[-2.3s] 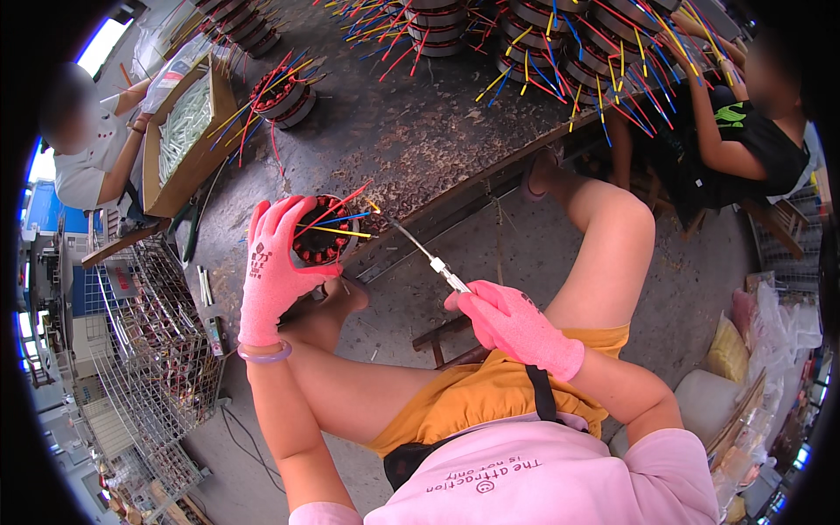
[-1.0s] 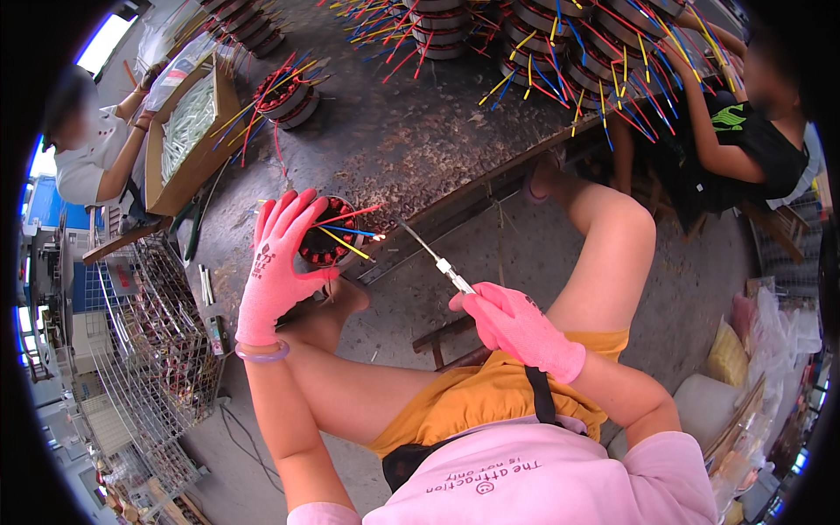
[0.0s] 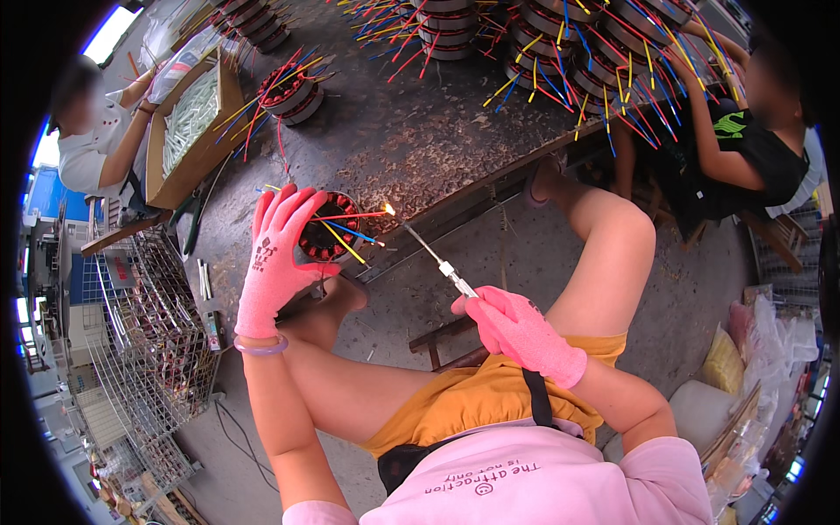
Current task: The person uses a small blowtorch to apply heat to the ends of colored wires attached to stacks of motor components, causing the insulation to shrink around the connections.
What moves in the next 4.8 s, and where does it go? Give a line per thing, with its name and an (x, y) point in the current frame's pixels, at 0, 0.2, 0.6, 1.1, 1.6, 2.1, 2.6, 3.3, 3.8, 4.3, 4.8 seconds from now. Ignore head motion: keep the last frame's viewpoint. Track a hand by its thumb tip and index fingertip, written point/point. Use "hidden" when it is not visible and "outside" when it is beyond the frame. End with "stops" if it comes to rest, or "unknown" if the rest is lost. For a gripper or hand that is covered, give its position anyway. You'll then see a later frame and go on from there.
small metal blowtorch: (455, 278) (458, 278) (457, 280) (458, 280) (458, 280) (458, 279) (457, 279) (458, 279) (456, 279) (458, 279) (507, 261)
motor stator with colored wires: (327, 227) (328, 227) (329, 227) (328, 227) hidden hidden hidden hidden (331, 225) (331, 225) (289, 205)
right hand: (472, 301)/(459, 314) (474, 302)/(460, 314) (473, 303)/(459, 314) (475, 308)/(463, 319) (476, 310)/(465, 320) (475, 308)/(464, 319) (474, 303)/(460, 315) (474, 307)/(462, 317) (471, 308)/(463, 318) (474, 306)/(465, 318) (519, 287)/(498, 296)

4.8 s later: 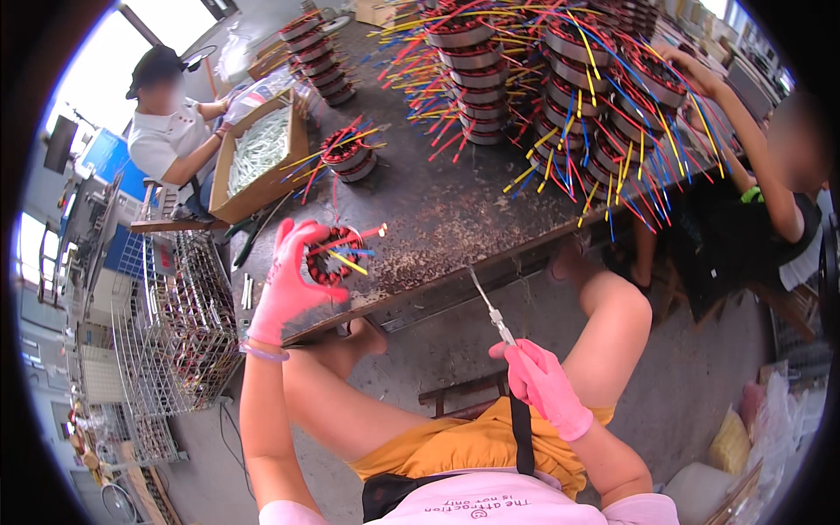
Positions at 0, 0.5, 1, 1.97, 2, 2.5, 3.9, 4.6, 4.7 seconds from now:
small metal blowtorch: (503, 329) (514, 320) (512, 315) (525, 325) (530, 324) (595, 327) (646, 310) stops
motor stator with colored wires: (333, 256) (328, 140) (338, 146) (330, 144) (335, 146) stops
left hand: (342, 293)/(323, 232) (343, 154)/(314, 127) (349, 157)/(320, 129) (337, 157)/(319, 128) (345, 157)/(329, 131) (506, 186)/(499, 170) (561, 158)/(553, 158) (552, 157)/(526, 140) (552, 157)/(534, 141)
right hand: (509, 352)/(492, 359) (524, 337)/(505, 348) (520, 331)/(501, 342) (538, 348)/(514, 353) (542, 350)/(518, 353) (602, 359)/(571, 355) (653, 343)/(618, 336) stops

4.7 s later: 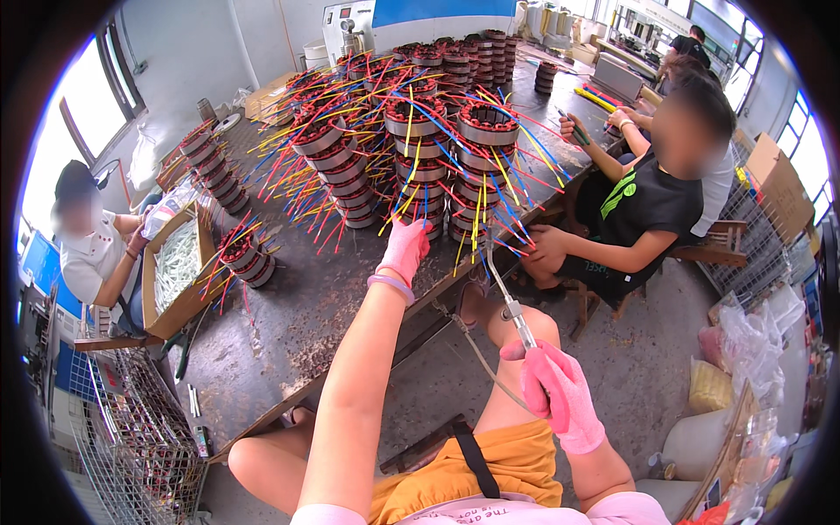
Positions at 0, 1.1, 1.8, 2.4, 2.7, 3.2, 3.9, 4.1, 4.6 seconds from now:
small metal blowtorch: (520, 324) (525, 315) (542, 100) (508, 91) (507, 89) (508, 89) (510, 91) (507, 90) (503, 88)
stack of wired motor stators: (420, 175) (414, 176) (423, 192) (424, 196) (421, 196) (420, 197) (423, 192) (419, 193) (403, 181)
motor stator with colored wires: (415, 117) (415, 117) (415, 117) (412, 123) (407, 121) (406, 127) (412, 127) (408, 127) (393, 119)
left hand: (426, 218)/(409, 207) (419, 223)/(406, 209) (442, 114)/(441, 97) (448, 139)/(461, 115) (454, 141)/(460, 119) (443, 153)/(449, 137) (435, 139)/(437, 146) (437, 132)/(438, 143) (365, 218)/(378, 224)
right hand: (536, 346)/(506, 353) (539, 337)/(510, 343) (560, 110)/(527, 122) (511, 92)/(492, 106) (512, 92)/(494, 106) (512, 91)/(494, 105) (511, 95)/(492, 106) stops

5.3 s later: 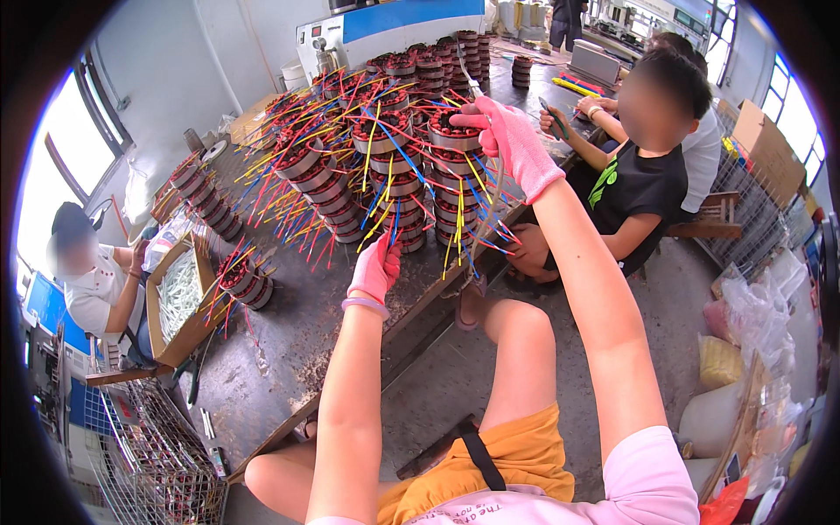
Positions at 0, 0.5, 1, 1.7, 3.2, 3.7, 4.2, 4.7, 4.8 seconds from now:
small metal blowtorch: (476, 93) (473, 91) (472, 90) (403, 99) (365, 130) (328, 155) (241, 211) (182, 263) (174, 268)
stack of wired motor stators: (395, 190) (388, 190) (387, 193) (387, 201) (366, 232) (344, 253) (300, 290) (258, 326) (250, 331)
motor stator with colored wires: (382, 133) (378, 133) (377, 135) (379, 141) (351, 172) (321, 194) (266, 235) (219, 278) (210, 284)
left hand: (383, 230)/(394, 238) (378, 237)/(390, 243) (372, 242)/(381, 244) (370, 243)/(384, 250) (346, 277)/(364, 283) (327, 296)/(344, 304) (289, 332)/(303, 337) (249, 366)/(267, 364) (242, 371)/(259, 369)
right hand: (477, 97)/(463, 110) (475, 94)/(461, 109) (471, 94)/(457, 108) (400, 106)/(392, 121) (364, 142)/(355, 163) (332, 169)/(321, 189) (244, 217)/(244, 239) (183, 268)/(191, 290) (176, 273)/(184, 294)

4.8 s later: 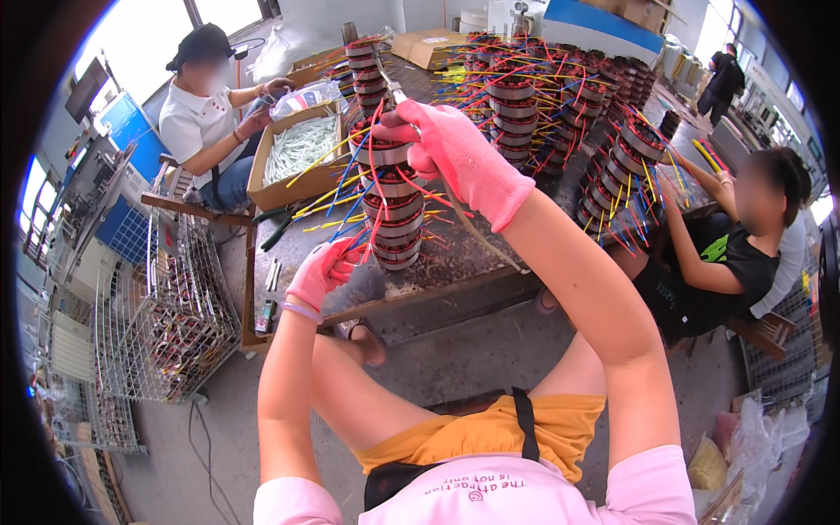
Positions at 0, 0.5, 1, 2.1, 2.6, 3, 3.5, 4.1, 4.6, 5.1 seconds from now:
small metal blowtorch: (399, 97) (394, 100) (397, 101) (411, 93) (464, 103) (489, 157) (511, 225) (514, 255) (519, 272) (519, 298)
stack of wired motor stators: (391, 203) (399, 204) (397, 203) (386, 193) (331, 198) (291, 200) (276, 196) (284, 205) stops
motor stator with colored wires: (381, 142) (393, 143) (391, 141) (377, 147) (316, 157) (272, 162) (256, 160) (259, 159) (255, 163) (405, 250)
left hand: (348, 239)/(364, 246) (424, 281)/(368, 260) (430, 245)/(364, 241) (418, 230)/(361, 224) (373, 227)/(316, 222) (339, 225)/(280, 222) (323, 218)/(266, 219) (337, 277)/(304, 253) (271, 169)/(238, 142) (418, 277)/(392, 214)
right hand: (403, 101)/(388, 125) (399, 107)/(381, 129) (405, 109)/(387, 131) (422, 95)/(393, 123) (487, 117)/(452, 129) (515, 167)/(483, 183) (530, 235)/(503, 249) (531, 265)/(506, 281) (532, 281)/(510, 299) (527, 311)/(511, 325)

